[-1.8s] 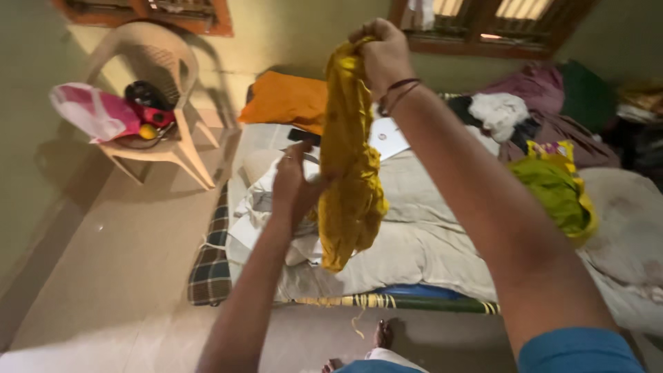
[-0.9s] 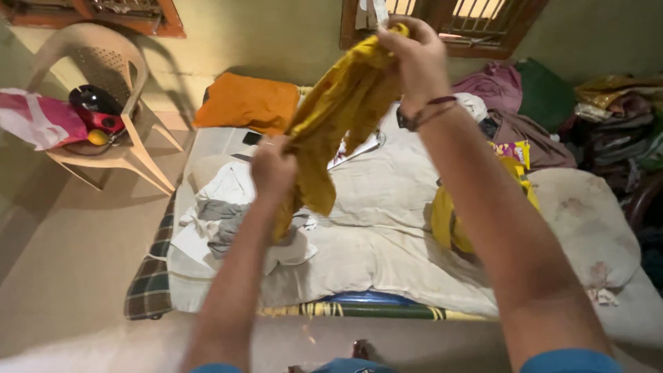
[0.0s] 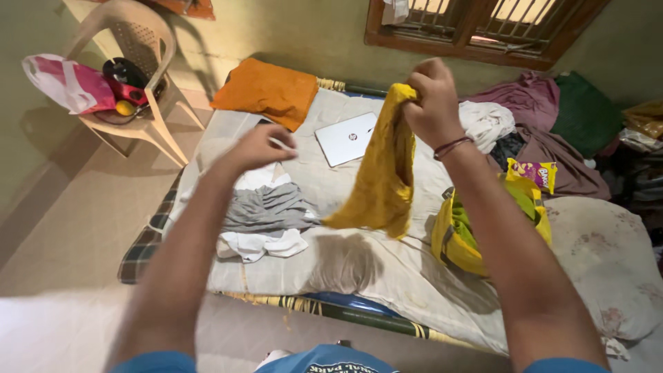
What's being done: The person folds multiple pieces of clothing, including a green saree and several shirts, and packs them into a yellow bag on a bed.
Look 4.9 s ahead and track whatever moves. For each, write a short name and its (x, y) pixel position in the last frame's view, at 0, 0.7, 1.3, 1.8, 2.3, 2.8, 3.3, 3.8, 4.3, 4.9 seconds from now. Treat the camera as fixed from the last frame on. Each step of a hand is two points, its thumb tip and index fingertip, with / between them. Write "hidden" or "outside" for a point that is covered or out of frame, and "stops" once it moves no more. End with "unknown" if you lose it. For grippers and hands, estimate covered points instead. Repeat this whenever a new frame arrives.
mustard yellow garment: (383, 176) (361, 175) (356, 159) (332, 150) (346, 149) (334, 133) (345, 136) (324, 137) (340, 153) (334, 144)
left hand: (296, 158)/(292, 151) (326, 163)/(321, 154) (294, 157)/(291, 150) (278, 110)/(272, 116) (276, 87)/(273, 93) (277, 66)/(277, 68) (286, 61)/(282, 75) (287, 63)/(285, 74) (299, 75)/(297, 80) (306, 81)/(303, 89)
right hand: (409, 97)/(408, 87) (410, 78)/(425, 75) (420, 98)/(427, 88) (431, 124)/(426, 113) (425, 93)/(422, 99) (405, 114)/(404, 99) (404, 110)/(413, 99) (399, 137)/(368, 113) (405, 132)/(396, 119) (421, 121)/(426, 111)

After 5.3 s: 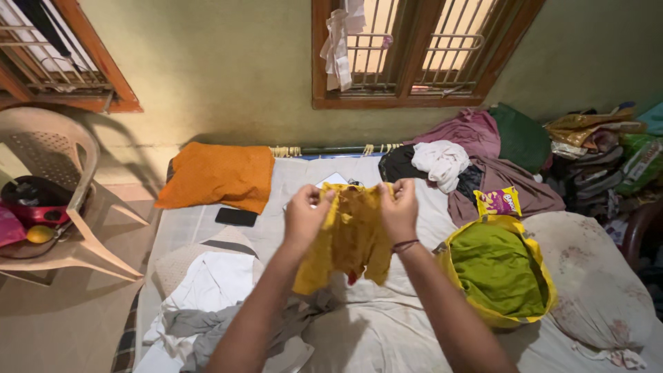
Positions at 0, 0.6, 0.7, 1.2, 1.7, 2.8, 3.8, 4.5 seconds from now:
mustard yellow garment: (348, 236) (338, 257) (339, 248) (355, 230) (375, 231) (331, 254) (373, 257) (363, 218)
left hand: (332, 192)/(323, 199) (350, 204)/(352, 190) (349, 206)/(353, 193) (306, 242)/(306, 229) (342, 278)/(329, 253) (224, 286)/(241, 280) (332, 247)/(342, 240) (305, 231)/(296, 209)
right hand: (380, 184)/(392, 188) (362, 199)/(362, 177) (363, 198)/(365, 173) (392, 167)/(394, 156) (398, 154)/(406, 146) (447, 167)/(452, 158) (431, 175)/(434, 165) (425, 178)/(431, 169)

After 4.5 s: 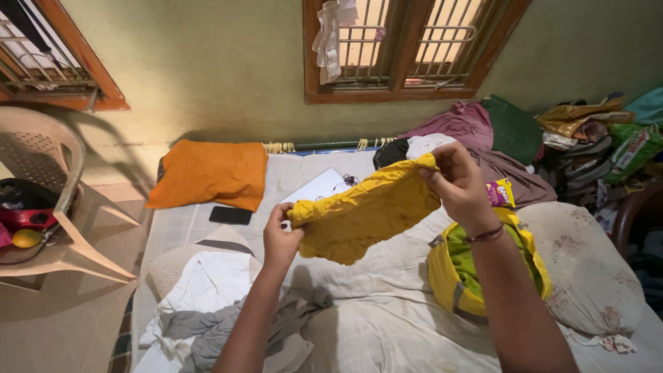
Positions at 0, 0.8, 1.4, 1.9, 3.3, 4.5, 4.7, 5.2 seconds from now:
mustard yellow garment: (363, 212) (352, 223) (338, 243) (342, 239) (324, 304) (312, 271) (335, 270) (464, 261)
left hand: (304, 226)/(294, 204) (306, 214)/(289, 183) (313, 238)/(320, 233) (287, 223)/(320, 224) (313, 258)/(323, 252) (270, 254)/(307, 248) (312, 263)/(335, 257) (428, 260)/(420, 245)
right hand: (426, 170)/(431, 162) (403, 178)/(377, 167) (371, 203)/(345, 204) (379, 215)/(367, 203) (350, 280)/(327, 256) (339, 257)/(332, 236) (368, 258)/(358, 249) (473, 269)/(472, 259)

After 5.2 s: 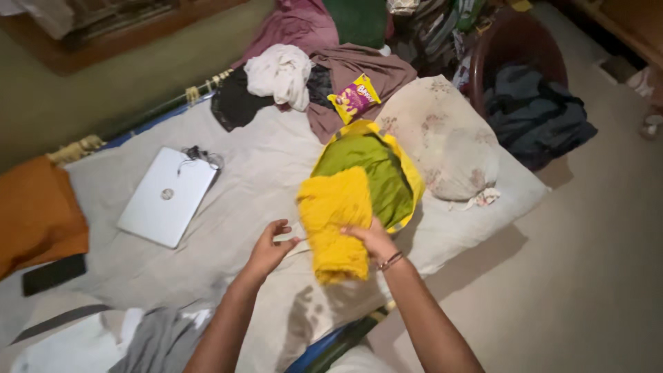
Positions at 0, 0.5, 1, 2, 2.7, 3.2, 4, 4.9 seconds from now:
mustard yellow garment: (337, 221) (439, 117) (419, 109) (399, 160) (398, 143) (400, 132) (378, 147) hidden
left hand: (299, 237)/(288, 219) (356, 144)/(361, 140) (385, 143)/(386, 143) (393, 143)/(397, 147) (404, 169)/(397, 154) (439, 201)/(429, 198) (297, 225)/(291, 210) outside
right hand: (346, 229)/(345, 212) (433, 135)/(445, 121) (397, 152)/(404, 138) (376, 169)/(383, 167) (397, 158)/(390, 154) (411, 164)/(406, 158) (365, 172)/(374, 160) outside

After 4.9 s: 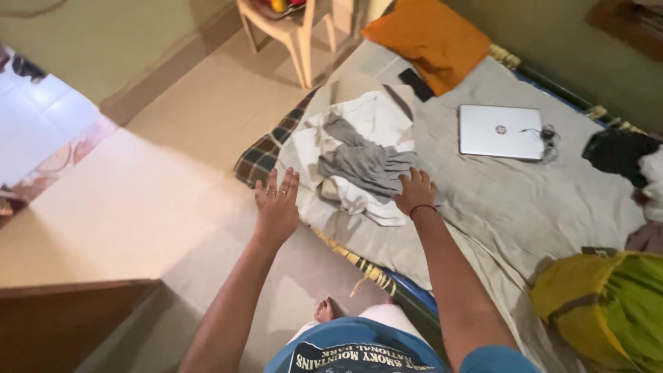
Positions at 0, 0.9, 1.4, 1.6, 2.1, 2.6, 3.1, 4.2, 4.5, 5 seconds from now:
grey garment: (365, 164) (351, 160) (352, 152) (365, 165) (420, 188) (544, 269) (654, 294) (609, 245) (616, 255) (660, 265)
left hand: (294, 209)/(295, 175) (289, 190)/(291, 165) (288, 197)/(289, 166) (290, 205)/(294, 173) (372, 190)/(369, 147) (511, 161)/(553, 141) outside outside outside outside
right hand: (397, 197)/(400, 177) (329, 193)/(322, 173) (367, 153)/(371, 149) (396, 146)/(397, 142) (522, 153)/(500, 142) outside outside outside outside outside

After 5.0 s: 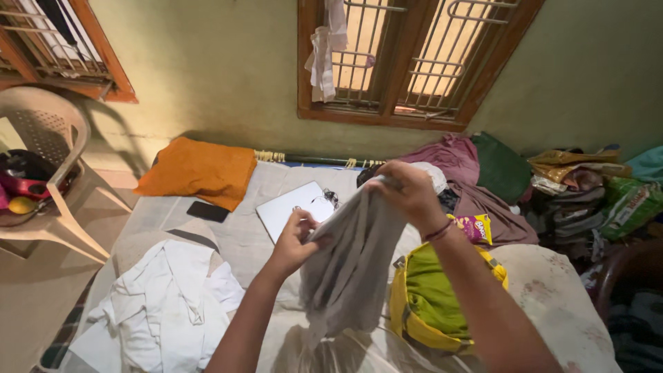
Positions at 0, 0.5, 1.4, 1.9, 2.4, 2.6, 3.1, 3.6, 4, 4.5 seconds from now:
grey garment: (350, 264) (387, 228) (386, 239) (277, 257) (364, 259) (372, 264) (363, 233) (367, 237) (363, 261) (348, 252)
left hand: (325, 240)/(315, 225) (332, 272)/(333, 262) (325, 274)/(322, 269) (214, 229)/(209, 222) (310, 268)/(325, 274) (327, 267)/(335, 277) (317, 242)/(304, 211) (303, 226)/(304, 217) (321, 220)/(337, 231) (323, 224)/(323, 229)
right hand: (372, 184)/(379, 174) (406, 152)/(419, 141) (414, 154)/(428, 143) (410, 213)/(416, 195) (422, 159)/(427, 164) (424, 157)/(426, 161) (431, 158)/(435, 158) (462, 212)/(453, 196) (413, 209)/(374, 216) (390, 225)/(393, 221)

